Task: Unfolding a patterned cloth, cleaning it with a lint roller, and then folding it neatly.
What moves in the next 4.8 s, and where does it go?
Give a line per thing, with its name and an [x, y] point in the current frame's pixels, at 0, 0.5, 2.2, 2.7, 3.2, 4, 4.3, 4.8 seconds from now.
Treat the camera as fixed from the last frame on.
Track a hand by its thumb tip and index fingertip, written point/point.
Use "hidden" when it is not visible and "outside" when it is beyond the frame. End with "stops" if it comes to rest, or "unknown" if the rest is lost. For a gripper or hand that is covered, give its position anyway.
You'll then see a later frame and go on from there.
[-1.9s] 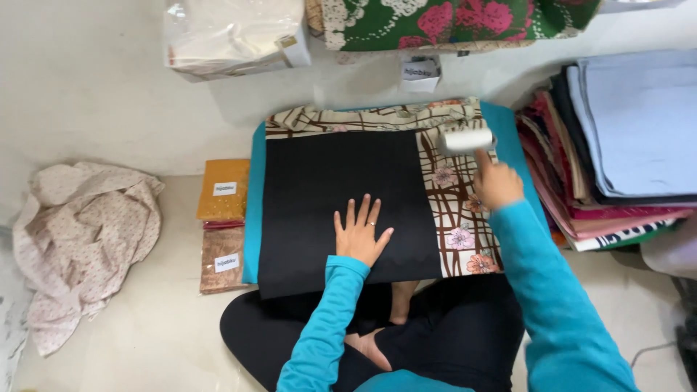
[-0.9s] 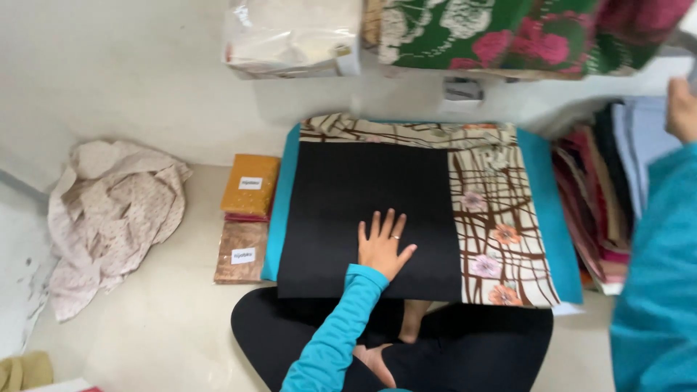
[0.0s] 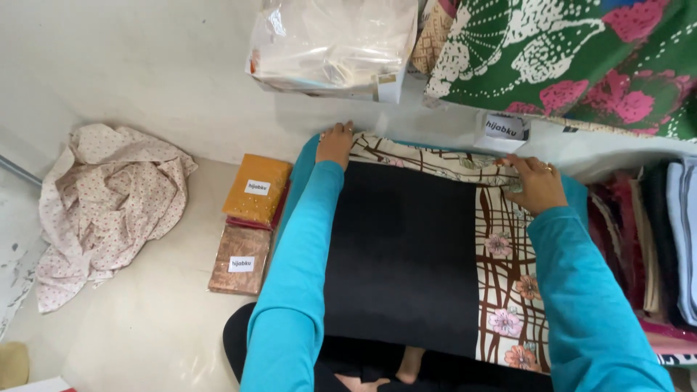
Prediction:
white lint roller with gray handle: hidden hidden hidden hidden hidden [321, 172] [340, 202] [338, 197]
black and cream floral patterned cloth: [430, 248] [432, 246] [431, 251] [428, 259] [426, 265] [417, 255] stops
left hand: [342, 142]/[348, 129] [326, 150]/[333, 135] [311, 223]/[314, 203] [319, 181]/[322, 165] [324, 218]/[323, 195] [307, 229]/[307, 221] [307, 226]/[308, 220] [306, 227]/[304, 214]
right hand: [511, 195]/[505, 157] [580, 173]/[580, 169] [635, 266]/[633, 245] unknown

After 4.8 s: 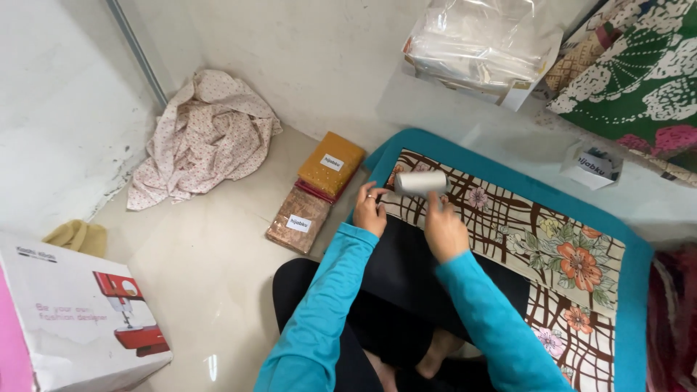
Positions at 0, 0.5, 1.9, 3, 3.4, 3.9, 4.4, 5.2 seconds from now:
white lint roller with gray handle: [424, 186] [432, 213] [515, 186] [573, 256] [618, 259] [616, 308] outside [428, 196]
left hand: [383, 205]/[386, 193] [394, 209]/[391, 197] [386, 207]/[392, 196] [382, 209]/[390, 196] [381, 210]/[389, 198] [378, 208]/[387, 195] [378, 210]/[388, 196] [373, 214]/[371, 208]
right hand: [431, 210]/[433, 193] [440, 238]/[444, 220] [521, 213]/[525, 195] [578, 289]/[583, 271] [617, 287]/[629, 276] [611, 345]/[628, 329] outside [465, 200]/[456, 186]

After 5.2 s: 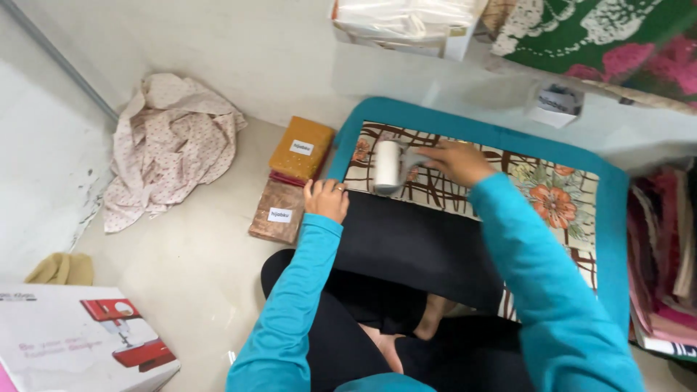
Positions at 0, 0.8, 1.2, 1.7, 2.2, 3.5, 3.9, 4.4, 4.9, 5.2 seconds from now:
white lint roller with gray handle: [393, 164] [483, 180] [388, 138] [483, 171] [552, 196] [586, 172] [602, 240] [541, 195] [387, 145] [406, 159]
black and cream floral patterned cloth: [457, 220] [465, 223] [461, 221] [467, 219] stops
left hand: [346, 193]/[344, 187] [401, 167]/[385, 147] [376, 165]/[362, 146] [385, 165]/[369, 145] [386, 165]/[367, 142] [391, 166]/[368, 141] [389, 169]/[368, 144] [378, 194]/[364, 169] [372, 193]/[356, 173] [371, 191]/[355, 173]
right hand: [429, 161]/[418, 149] [528, 188]/[516, 171] [424, 143]/[418, 130] [525, 181]/[514, 164] [601, 213]/[595, 194] [595, 200]/[606, 189] [609, 278]/[619, 265] [572, 232]/[575, 211] [417, 161]/[410, 144] [435, 180]/[431, 161]

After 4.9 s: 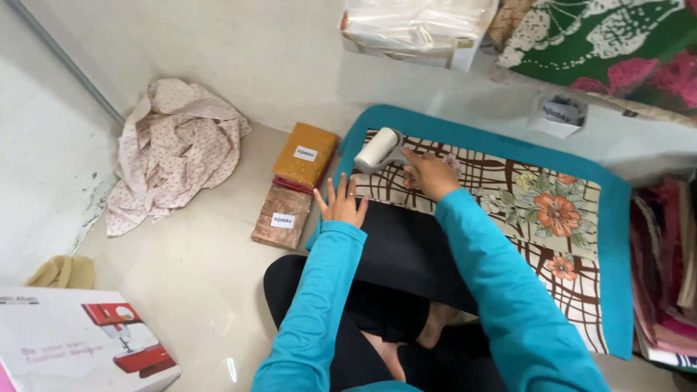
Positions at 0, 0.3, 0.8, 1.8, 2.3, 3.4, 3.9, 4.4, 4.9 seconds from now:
white lint roller with gray handle: [382, 150] [400, 164] [406, 171] [412, 190] [387, 139] [460, 161] [501, 186] [531, 199] [580, 200]
right hand: [411, 166]/[405, 150] [429, 185]/[425, 167] [434, 191]/[431, 172] [431, 220]/[433, 198] [398, 158]/[402, 142] [469, 186]/[474, 169] [509, 214]/[517, 195] [535, 231]/[545, 216] [580, 225]/[590, 214]

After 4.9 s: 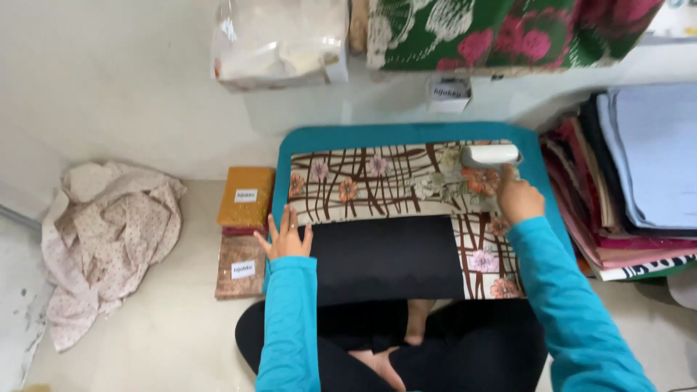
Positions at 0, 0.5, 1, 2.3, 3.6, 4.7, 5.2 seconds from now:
white lint roller with gray handle: [494, 158] [518, 208] [426, 253] [540, 283] [617, 119] hidden hidden
black and cream floral patterned cloth: [405, 220] [404, 216] [411, 214] [407, 219] [406, 218] [408, 176] [406, 181]
left hand: [308, 223]/[291, 206] [305, 225]/[289, 207] [297, 291]/[276, 285] [288, 301]/[288, 289] [292, 290]/[293, 275] [286, 152]/[281, 149] [303, 159]/[298, 158]
right hand: [501, 181]/[507, 167] [525, 243]/[533, 220] [469, 272]/[459, 249] [594, 311]/[584, 285] [594, 119]/[611, 107] [520, 138]/[526, 140] [499, 143]/[513, 142]

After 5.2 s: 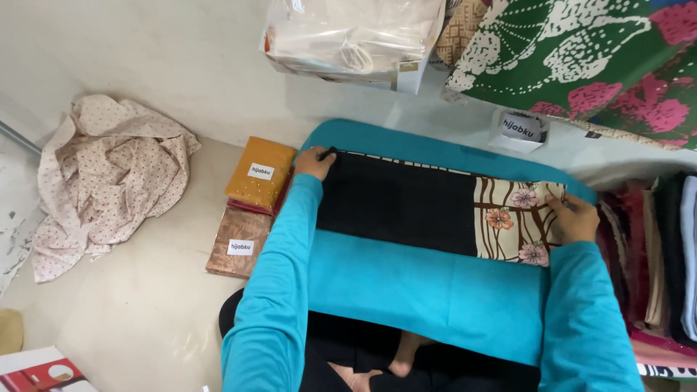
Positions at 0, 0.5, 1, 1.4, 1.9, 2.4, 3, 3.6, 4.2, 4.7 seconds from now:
black and cream floral patterned cloth: [436, 209] [434, 209] [481, 276] [440, 260] [436, 267] stops
left hand: [332, 157]/[327, 153] [329, 159]/[324, 155] [298, 213]/[294, 214] [319, 205]/[312, 202] [401, 249]/[403, 239] [361, 225]/[349, 199] [428, 267]/[429, 236] [357, 237]/[346, 209] [431, 277]/[436, 245] [455, 270]/[451, 233]
right hand: [550, 198]/[565, 199] [575, 207]/[573, 202] outside/[684, 264] [575, 248]/[575, 246] [412, 255]/[407, 234] [507, 251]/[521, 229] [455, 260]/[474, 233] [476, 266]/[490, 245] [527, 288]/[549, 270] [529, 291]/[549, 273]

